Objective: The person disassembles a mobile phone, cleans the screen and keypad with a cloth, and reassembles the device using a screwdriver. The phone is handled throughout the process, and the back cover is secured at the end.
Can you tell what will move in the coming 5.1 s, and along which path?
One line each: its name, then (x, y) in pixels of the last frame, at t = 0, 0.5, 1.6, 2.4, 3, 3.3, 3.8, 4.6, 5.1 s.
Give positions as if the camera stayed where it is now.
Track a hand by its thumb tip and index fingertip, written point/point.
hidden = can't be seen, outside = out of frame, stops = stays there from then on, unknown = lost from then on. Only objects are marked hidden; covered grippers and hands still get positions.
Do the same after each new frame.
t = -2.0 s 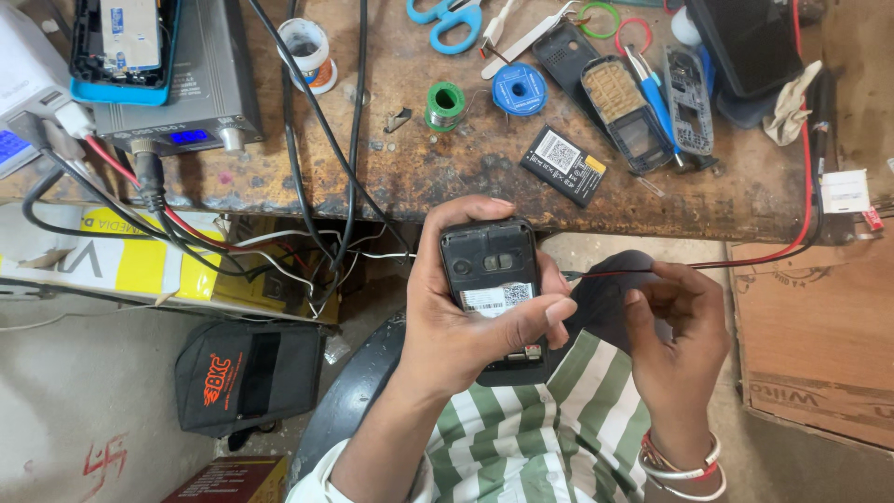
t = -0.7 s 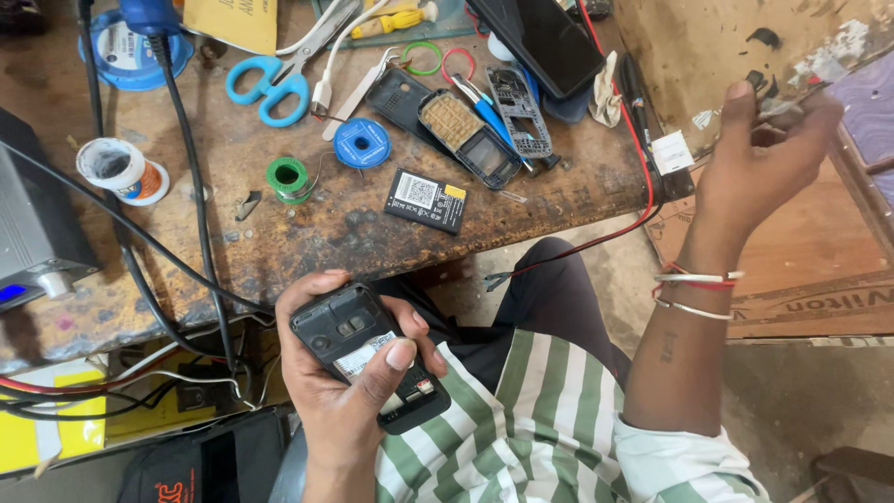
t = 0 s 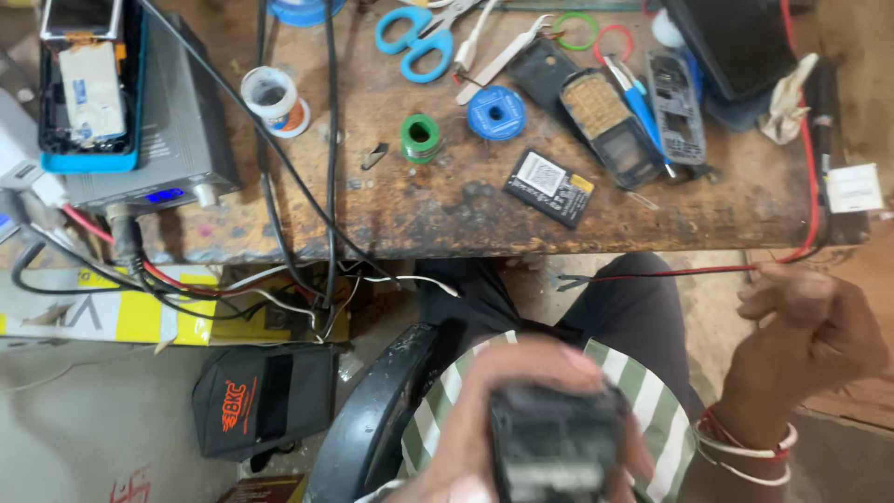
black mobile phone: (556, 447) hidden (444, 270) (444, 269) (447, 268) (445, 268) (460, 267) (492, 279) (508, 289)
black phone battery: (549, 189) (549, 189) (549, 189) (549, 189) (551, 181) (598, 158) (637, 207) (557, 312) (513, 314)
left hand: (506, 443)/(556, 350) (376, 423)/(524, 410) (380, 232)/(444, 203) (379, 234)/(439, 203) (383, 233)/(442, 202) (382, 231)/(435, 202) (401, 227)/(464, 200) (445, 238)/(509, 226) (465, 244)/(519, 239)
right hand: (815, 293)/(766, 289) (778, 283)/(747, 282) (768, 144)/(793, 131) (664, 171)/(681, 160) (549, 221)/(572, 179) (631, 163)/(630, 144) (692, 210)/(665, 182) (580, 293)/(602, 256) (508, 311)/(519, 270)

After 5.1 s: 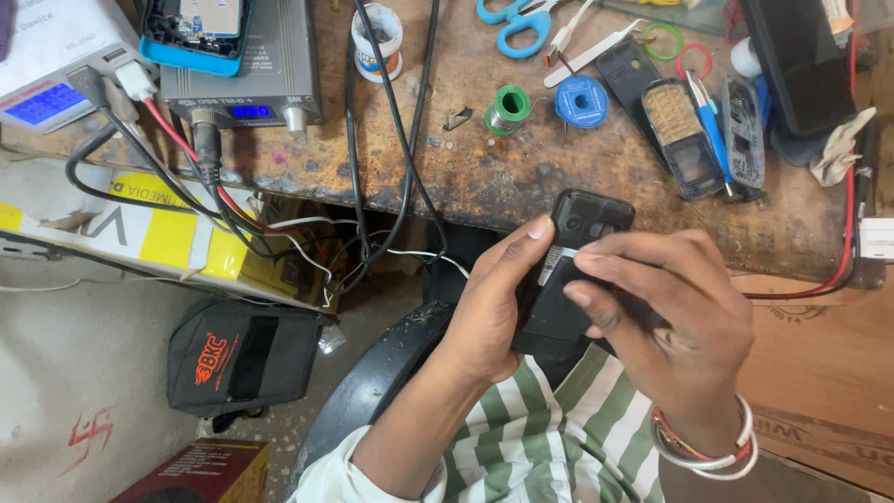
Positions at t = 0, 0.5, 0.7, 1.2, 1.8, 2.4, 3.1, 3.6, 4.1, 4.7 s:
black mobile phone: (570, 272) (558, 263) (544, 255) (524, 242) (526, 244) (529, 244) (525, 252) (543, 299) (567, 329) (543, 305)
black phone battery: (562, 300) (551, 284) (539, 280) (521, 263) (523, 266) (524, 266) (523, 272) (543, 320) (561, 351) (543, 326)
phone front housing with tan keypad: (682, 137) (682, 137) (682, 137) (682, 137) (707, 116) (824, 220) (834, 193) stops
left hand: (539, 220)/(587, 227) (521, 221)/(577, 216) (531, 228)/(566, 216) (529, 213)/(544, 203) (521, 214)/(545, 201) (517, 209)/(546, 199) (494, 213)/(520, 174) (495, 235)/(542, 217) (537, 292)/(586, 269) (507, 244)/(586, 225)
right hand: (570, 293)/(593, 254) (518, 339)/(563, 246) (503, 340)/(549, 243) (725, 238)/(757, 217) (705, 187)/(725, 169) (799, 285)/(819, 278) (672, 146)/(675, 136) (651, 204)/(666, 193) (616, 299)/(652, 270) (667, 219)/(691, 182)

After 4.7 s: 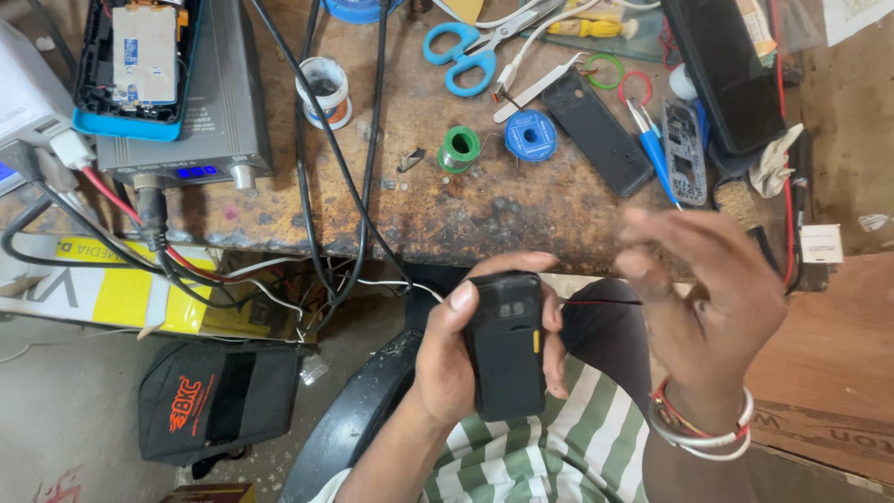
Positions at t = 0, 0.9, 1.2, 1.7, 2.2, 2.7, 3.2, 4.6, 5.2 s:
black phone battery: (508, 365) (500, 346) (504, 349) (502, 346) (500, 346) (501, 347) (503, 347) stops
black and teal screwdriver: hidden hidden (715, 238) (797, 269) (651, 292) (625, 291) (623, 293) (618, 273) (612, 255)
left hand: (466, 287)/(543, 262) (452, 262)/(514, 252) (455, 263)/(517, 254) (452, 261)/(514, 252) (455, 258)/(518, 247) (457, 261)/(521, 248) (457, 262)/(521, 250) (466, 264)/(523, 252) (493, 270)/(530, 251)
right hand: (617, 253)/(636, 217) (720, 221)/(739, 206) (697, 231)/(718, 218) (823, 289)/(866, 283) (700, 308)/(778, 320) (652, 307)/(719, 316) (651, 311)/(716, 318) (607, 274)/(704, 270) (577, 261)/(692, 235)

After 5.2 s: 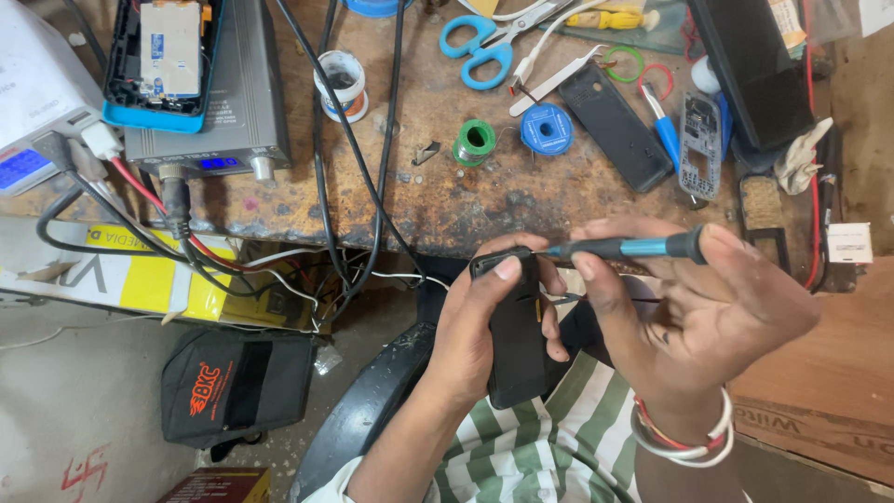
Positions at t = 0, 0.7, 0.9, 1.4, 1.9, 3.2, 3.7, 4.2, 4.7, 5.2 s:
black and teal screwdriver: (624, 247) (618, 225) (609, 228) (616, 217) (735, 122) (523, 256) (645, 224) (609, 242) (602, 246) (602, 249)
left hand: (502, 262)/(539, 244) (511, 285)/(535, 238) (513, 282)/(532, 229) (513, 288)/(532, 233) (496, 277)/(532, 226) (476, 247)/(535, 279) (473, 245)/(534, 212) (474, 245)/(536, 221) stops
right hand: (588, 254)/(709, 227) (570, 249)/(687, 194) (569, 250)/(680, 195) (562, 242)/(685, 188) (656, 151)/(794, 54) (536, 248)/(582, 144) (592, 232)/(717, 170) (577, 246)/(692, 220) (566, 242)/(681, 235) (555, 243)/(686, 230)

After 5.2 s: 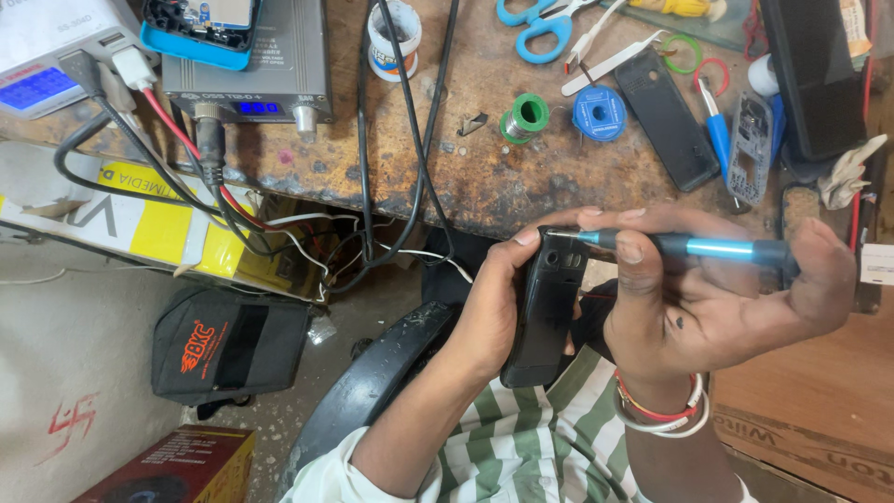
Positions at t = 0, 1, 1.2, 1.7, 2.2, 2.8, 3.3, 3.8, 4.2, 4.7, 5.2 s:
black mobile phone: (545, 307) (571, 282) (573, 281) (571, 285) (576, 290) (582, 303) (574, 271) (555, 311) (580, 334) (583, 343) (573, 348)
black phone battery: (543, 321) hidden hidden hidden hidden hidden (574, 270) (557, 300) (585, 346) (588, 358) (579, 354)
black and teal screwdriver: (677, 246) (696, 294) (693, 301) (690, 309) (690, 318) (855, 205) (830, 203) (805, 201) (755, 377) (788, 359) (780, 364)
left hand: (524, 230)/(586, 214) (581, 289)/(591, 216) (580, 286)/(592, 218) (576, 292)/(591, 227) (578, 295)/(594, 226) (611, 312)/(614, 249) (593, 326)/(555, 222) (582, 329)/(587, 226) (603, 375)/(611, 289) (602, 396)/(629, 308) (592, 387)/(617, 297)
right hand: (622, 235)/(782, 234) (687, 295)/(740, 275) (685, 299)/(732, 273) (679, 313)/(756, 256) (677, 304)/(744, 269) (791, 169)/(891, 122) (696, 150)/(798, 45) (749, 179)/(805, 144) (658, 310)/(697, 284) (823, 365)/(817, 342) outside/(857, 383)

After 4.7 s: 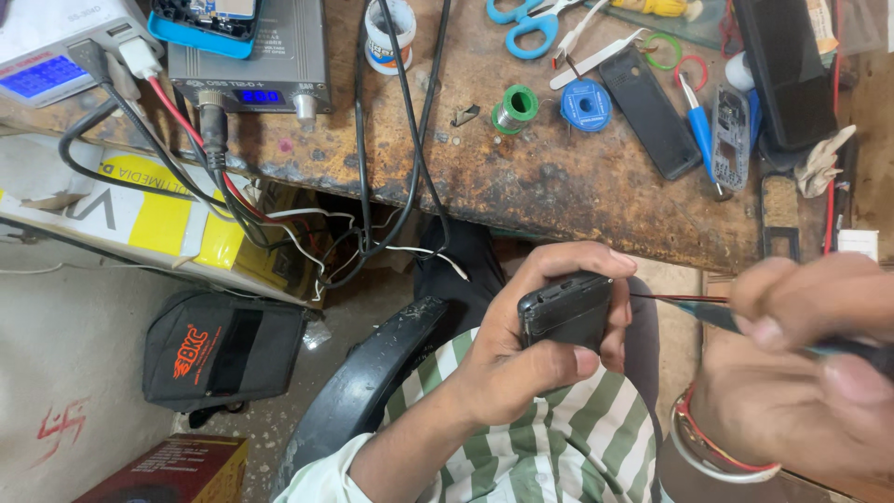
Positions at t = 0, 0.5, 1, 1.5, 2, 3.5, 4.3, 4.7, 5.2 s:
black mobile phone: (566, 314) (557, 321) (555, 310) (531, 292) (532, 293) (540, 283) (522, 279) (532, 296) (538, 304)
black phone battery: (571, 328) (563, 327) (561, 320) hidden hidden hidden (533, 301) stops
black and teal screwdriver: (761, 326) (756, 333) (736, 338) (698, 298) (688, 300) (649, 282) (735, 143) (723, 116) (685, 128)
left hand: (586, 364)/(607, 278) (576, 356)/(596, 270) (583, 348)/(594, 269) (556, 302)/(559, 243) (561, 280)/(561, 243) (566, 272)/(566, 229) (546, 259)/(551, 211) (520, 255)/(558, 217) (495, 237)/(572, 216)
right hand: (792, 326)/(787, 308) outside/(828, 346) (801, 319)/outside (703, 292)/(760, 291) (701, 293)/(740, 271) (663, 303)/(672, 266) (727, 161)/(751, 144) (676, 137)/(729, 135) (654, 134)/(702, 130)

